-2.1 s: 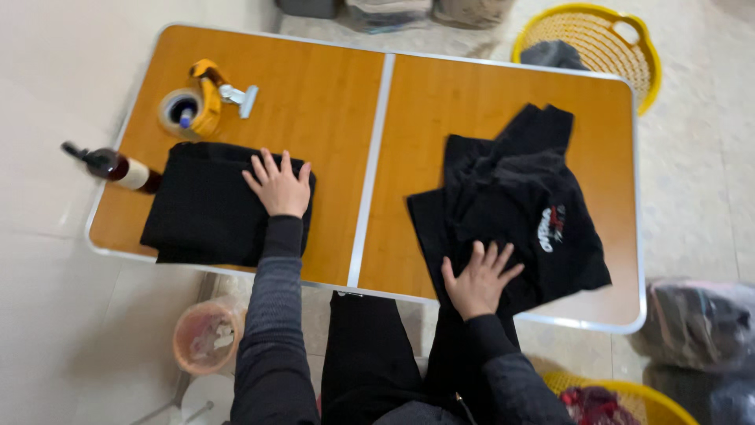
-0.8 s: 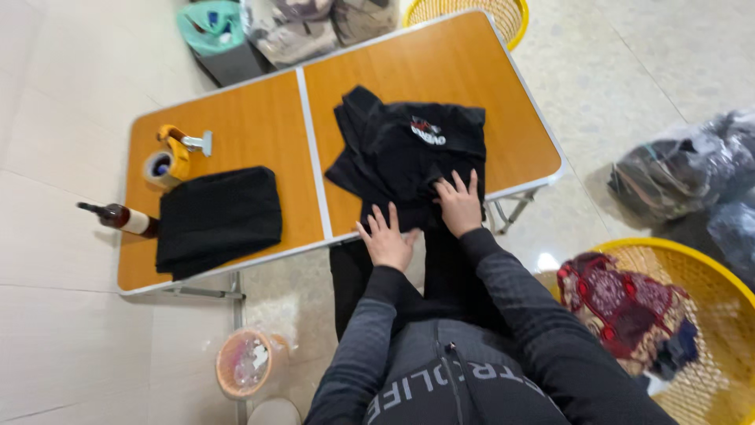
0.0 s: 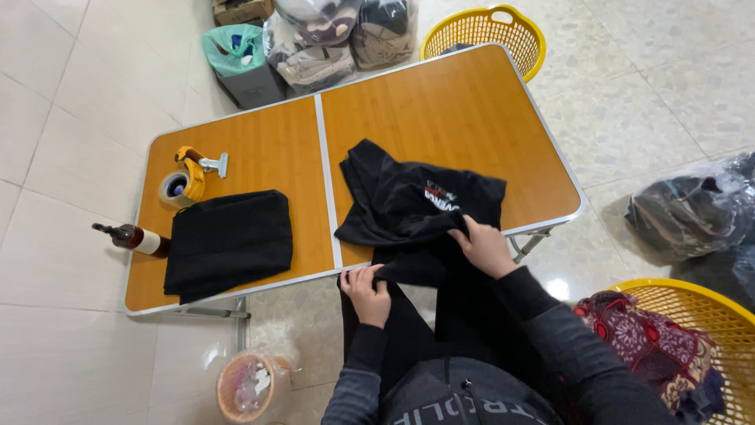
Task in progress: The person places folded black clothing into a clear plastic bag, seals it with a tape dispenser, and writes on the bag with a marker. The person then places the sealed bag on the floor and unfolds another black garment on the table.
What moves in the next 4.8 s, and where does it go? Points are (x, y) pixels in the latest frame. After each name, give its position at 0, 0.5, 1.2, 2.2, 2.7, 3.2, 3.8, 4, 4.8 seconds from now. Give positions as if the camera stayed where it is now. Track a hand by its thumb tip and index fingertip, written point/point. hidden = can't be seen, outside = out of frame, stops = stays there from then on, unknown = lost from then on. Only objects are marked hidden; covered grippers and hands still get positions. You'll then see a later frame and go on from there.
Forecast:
black T-shirt with white and red logo: (419, 213) (440, 174) (457, 190) (460, 234) (467, 204) (467, 204) (467, 204) (467, 204) (459, 189)
left hand: (381, 278)/(382, 268) (379, 283)/(384, 265) (404, 306)/(411, 289) (440, 364)/(445, 345) (349, 314)/(335, 309) (328, 280)/(328, 278) (404, 247)/(387, 231) (434, 224)/(411, 204) (443, 193)/(436, 170)
right hand: (451, 231)/(463, 228) (478, 66)/(507, 43) (449, 233)/(453, 204) (509, 340)/(493, 319) (554, 269)/(578, 258) (558, 227)/(588, 218) (513, 240)/(544, 221) (467, 253)/(488, 223) (468, 255)/(488, 229)

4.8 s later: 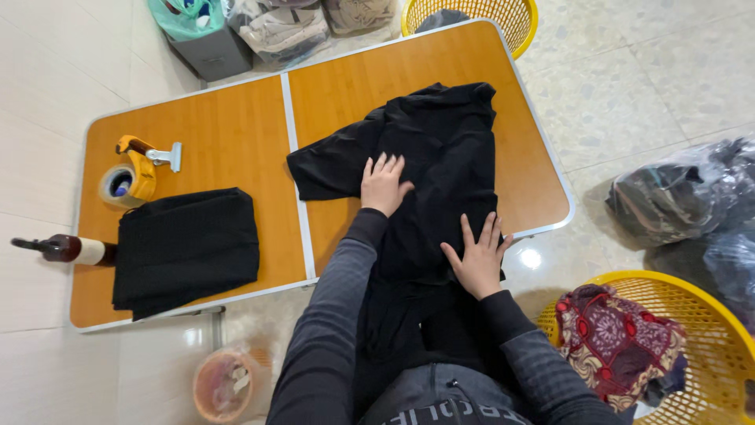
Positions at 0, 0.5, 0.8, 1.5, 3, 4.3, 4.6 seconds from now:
black T-shirt with white and red logo: (431, 177) (422, 193) (422, 193) (431, 222) (434, 264) (424, 258) (431, 244)
left hand: (413, 181)/(402, 155) (279, 185)/(277, 182) (351, 261)/(351, 257) (393, 356)/(383, 335) (389, 382)/(370, 366) (434, 371)/(423, 381) (442, 346)/(445, 351)
right hand: (444, 246)/(464, 216) (442, 257)/(461, 221) (453, 314)/(452, 278) (491, 297)/(492, 284) (400, 419)/(396, 378) (435, 405)/(439, 375) (503, 365)/(484, 352)

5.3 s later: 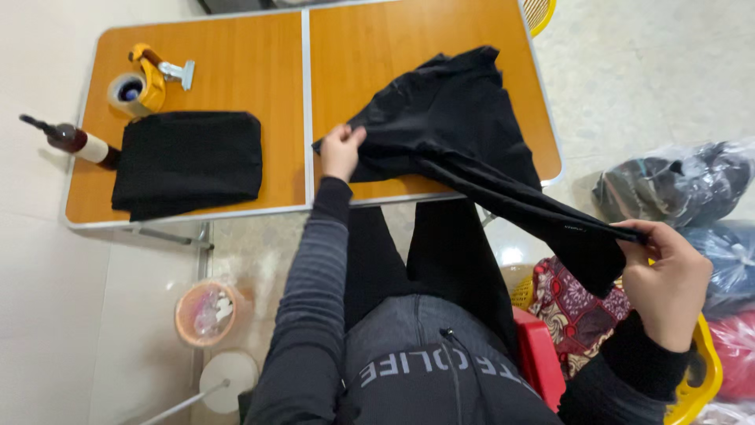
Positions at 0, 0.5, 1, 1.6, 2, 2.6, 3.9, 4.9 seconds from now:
black T-shirt with white and red logo: (454, 136) (439, 143) (444, 140) (438, 198) (442, 190) (401, 120) (410, 131) (439, 131)
left hand: (365, 128)/(351, 137) (325, 171)/(318, 168) (341, 179)/(331, 177) (254, 154)/(243, 158) (239, 86)/(232, 87) (274, 187)/(266, 191) (275, 200)/(264, 204) (321, 116)/(307, 138)
right hand: (629, 240)/(624, 227) (598, 255)/(589, 237) (594, 251)/(588, 232) (735, 217)/(733, 200) (678, 132)/(678, 111) (548, 153)/(540, 147) (527, 147)/(536, 138) (432, 132)/(446, 101)

